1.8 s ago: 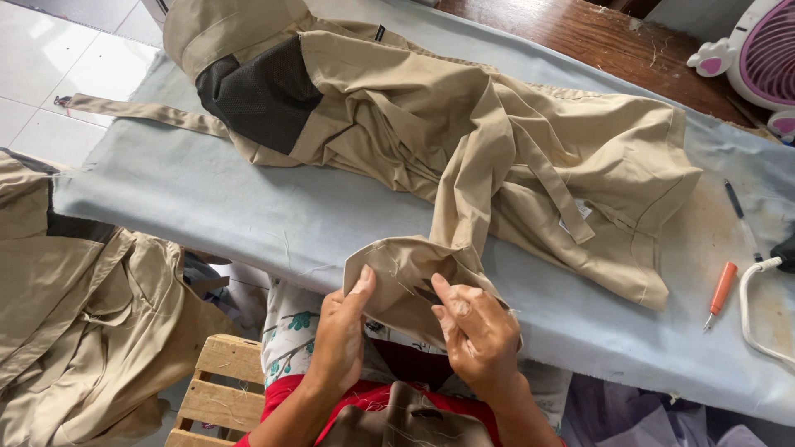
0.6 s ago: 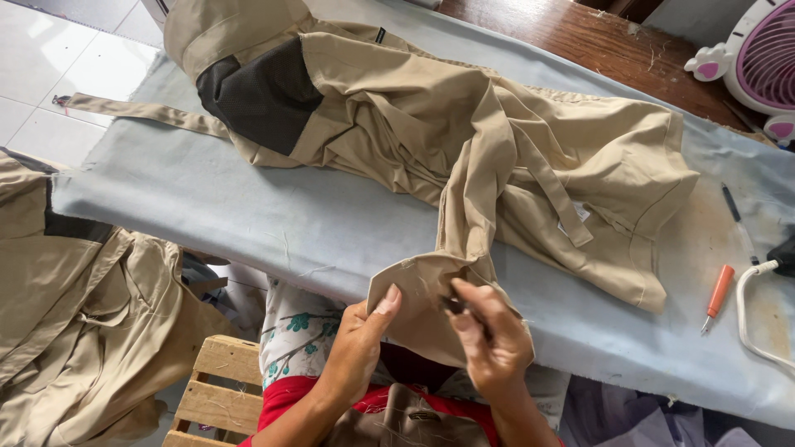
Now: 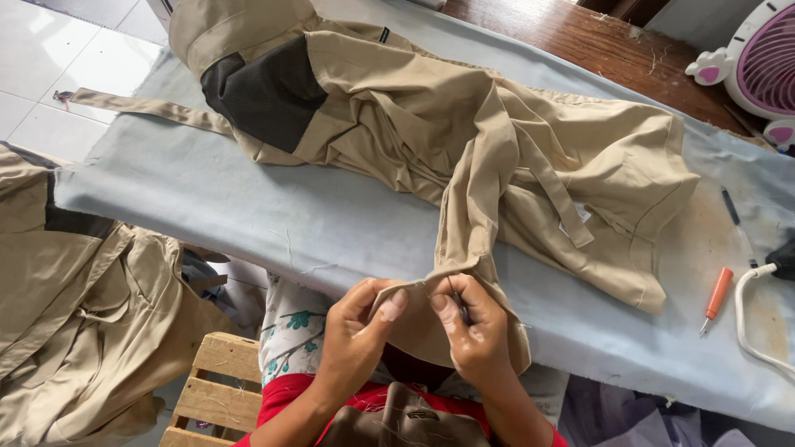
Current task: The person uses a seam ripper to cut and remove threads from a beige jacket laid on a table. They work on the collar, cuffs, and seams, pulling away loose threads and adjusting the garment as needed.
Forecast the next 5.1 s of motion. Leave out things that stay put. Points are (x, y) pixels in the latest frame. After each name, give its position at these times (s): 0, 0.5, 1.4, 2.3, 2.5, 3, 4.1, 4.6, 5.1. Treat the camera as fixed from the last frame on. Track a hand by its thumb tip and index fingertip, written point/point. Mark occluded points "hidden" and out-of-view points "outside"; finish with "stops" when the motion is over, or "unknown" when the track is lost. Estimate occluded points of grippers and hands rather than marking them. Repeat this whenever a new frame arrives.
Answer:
small black thread snips: (461, 307) (439, 359) (430, 300) (483, 386) (471, 314) (438, 299) (473, 347) (454, 335) (461, 347)
left hand: (402, 294)/(413, 297) (386, 280)/(394, 272) (404, 290)/(409, 277) (406, 296)/(425, 282) (404, 295)/(424, 281) (406, 296)/(426, 287) (404, 325)/(437, 296) (396, 308)/(417, 275) (392, 308)/(412, 274)
right hand: (438, 296)/(435, 305) (426, 355)/(419, 351) (434, 312)/(434, 289) (436, 372)/(451, 388) (447, 321)/(450, 278) (446, 309)/(439, 287) (444, 335)/(443, 346) (443, 332)/(442, 339) (430, 342)/(421, 332)

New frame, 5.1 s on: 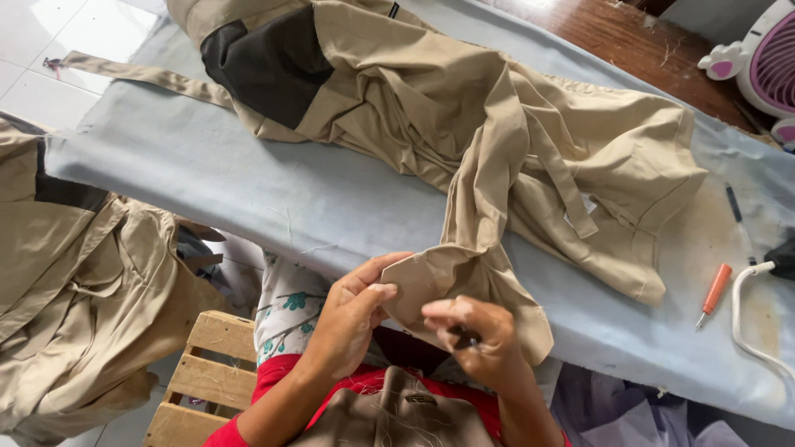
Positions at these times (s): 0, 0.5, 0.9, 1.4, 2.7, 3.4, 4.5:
beige jacket with dark panel: (462, 129) (467, 128) (475, 135) stops
small black thread snips: (462, 334) (539, 301) (556, 313) (562, 311) (553, 328) (508, 340) (485, 297)
left hand: (393, 293)/(415, 260) (412, 294)/(417, 270) (387, 265)/(408, 270) (384, 290)/(398, 252) (397, 259)/(424, 249) (456, 292)/(451, 301) (436, 273)/(451, 267)
right hand: (431, 328)/(422, 318) (510, 305)/(527, 279) (528, 301)/(521, 297) (529, 299)/(519, 292) (526, 295)/(534, 286) (488, 314)/(484, 324) (479, 297)/(482, 286)

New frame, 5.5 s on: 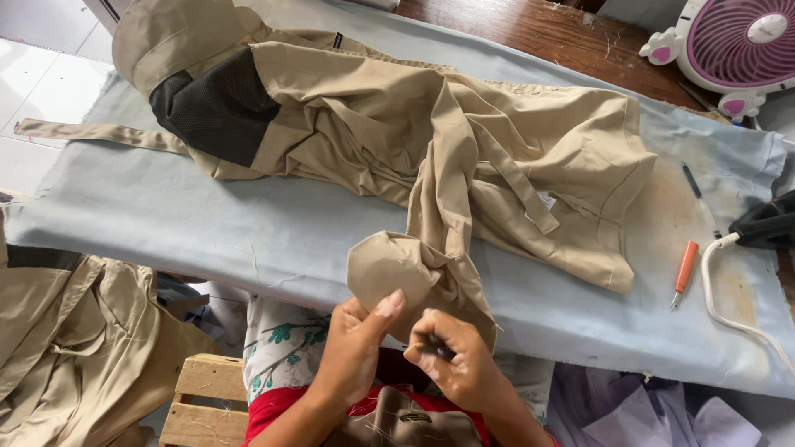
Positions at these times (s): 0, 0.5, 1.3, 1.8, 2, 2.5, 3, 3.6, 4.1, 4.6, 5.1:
small black thread snips: (437, 346) (445, 298) (449, 310) (446, 314) (450, 313) (453, 392) (488, 314) (479, 306) (462, 336) (461, 331) (445, 328)
left hand: (401, 297)/(417, 294) (398, 293)/(415, 281) (405, 302)/(421, 298) (405, 305)/(424, 299) (408, 307)/(429, 309) (378, 305)/(408, 292) (329, 266)/(353, 255) (411, 326)/(416, 313) (417, 329)/(410, 303) (407, 322)/(396, 291) (415, 326)/(408, 304)
right hand: (415, 348)/(417, 346) (436, 304)/(443, 298) (440, 312)/(441, 304) (435, 316)/(437, 307) (441, 313)/(442, 307) (409, 381)/(439, 393) (459, 315)/(464, 309) (450, 306)/(456, 327) (441, 322)/(440, 341) (449, 335)/(440, 322) (440, 332)/(438, 319)

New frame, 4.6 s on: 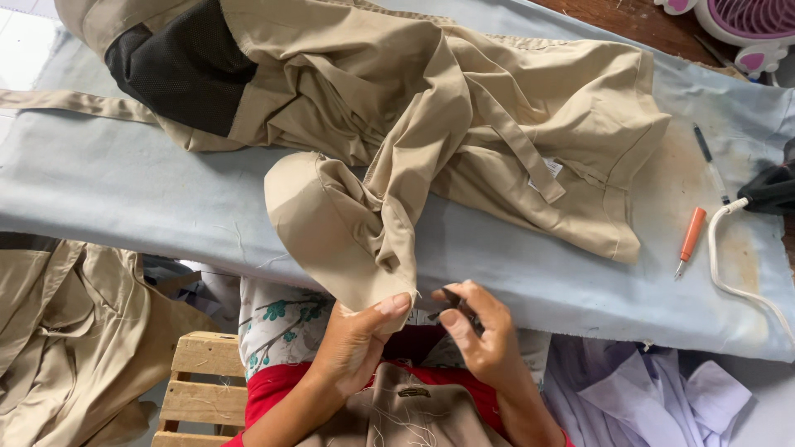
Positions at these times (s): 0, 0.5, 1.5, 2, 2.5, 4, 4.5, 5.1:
small black thread snips: (460, 307) (443, 303) (451, 304) (445, 299) (442, 304) (447, 299) (450, 298) (456, 289)
left hand: (404, 298)/(390, 265) (412, 303)/(404, 280) (404, 298)/(403, 269) (407, 293)/(405, 290) (402, 296)/(409, 294) (402, 302)/(399, 286) (407, 302)/(406, 291) (410, 306)/(406, 292)
right hand: (448, 312)/(437, 297) (438, 308)/(436, 294) (437, 306)/(436, 296) (436, 302)/(438, 297) (433, 307)/(441, 298) (438, 305)/(447, 288) (442, 301)/(445, 292) (438, 287)/(443, 275)

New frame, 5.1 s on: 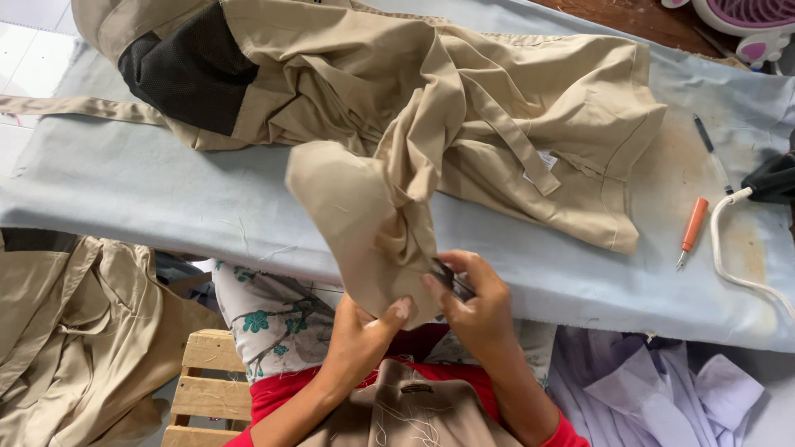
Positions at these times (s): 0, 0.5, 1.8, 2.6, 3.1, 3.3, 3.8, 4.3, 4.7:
small black thread snips: (452, 281) (464, 257) (450, 280) (434, 292) (445, 290) (433, 307) (457, 323) (513, 343) (477, 303)
left hand: (405, 296)/(402, 284) (343, 262)/(386, 258) (396, 292)/(394, 270) (401, 293)/(401, 284) (402, 293)/(401, 286) (407, 311)/(416, 285) (403, 323)/(403, 318) (396, 319)/(404, 308) (394, 311)/(402, 289)
right hand: (434, 279)/(439, 267) (433, 261)/(439, 274) (452, 292)/(446, 264) (444, 300)/(432, 279) (437, 303)/(435, 276) (426, 307)/(412, 283) (427, 323)/(425, 322) (460, 332)/(475, 350) (448, 296)/(447, 293)

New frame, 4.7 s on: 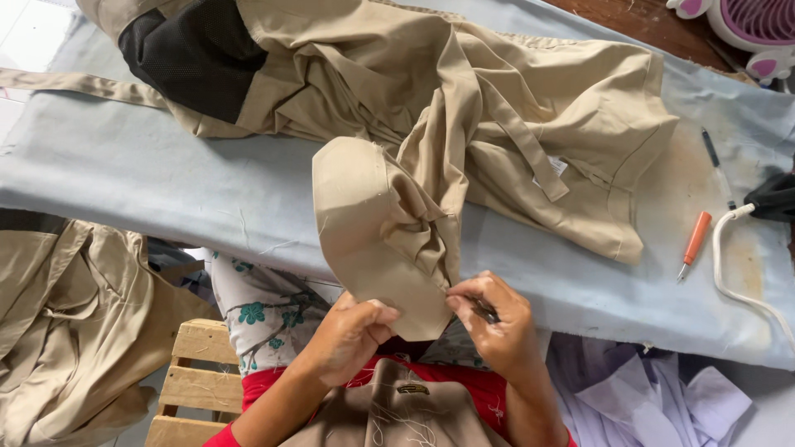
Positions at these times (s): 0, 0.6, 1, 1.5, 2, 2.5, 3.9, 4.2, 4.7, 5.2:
small black thread snips: (482, 309) (481, 307) (458, 307) (454, 330) (454, 300) (451, 297) (473, 282) (474, 278) (474, 276) (467, 236)
left hand: (396, 313)/(405, 290) (418, 302)/(425, 284) (419, 309)/(427, 304) (410, 292)/(408, 281) (415, 292)/(416, 276) (415, 293)/(418, 285) (388, 270)/(379, 236) (305, 219)/(346, 220) (313, 234)/(352, 229) (344, 263)/(375, 261)
right hand: (452, 301)/(451, 298) (448, 300)/(448, 287) (450, 307)/(444, 300) (438, 348)/(429, 330) (451, 308)/(455, 298) (447, 305)/(448, 298) (442, 282)/(452, 291) (453, 275)/(460, 284) (456, 270)/(459, 255) (443, 229)/(442, 223)

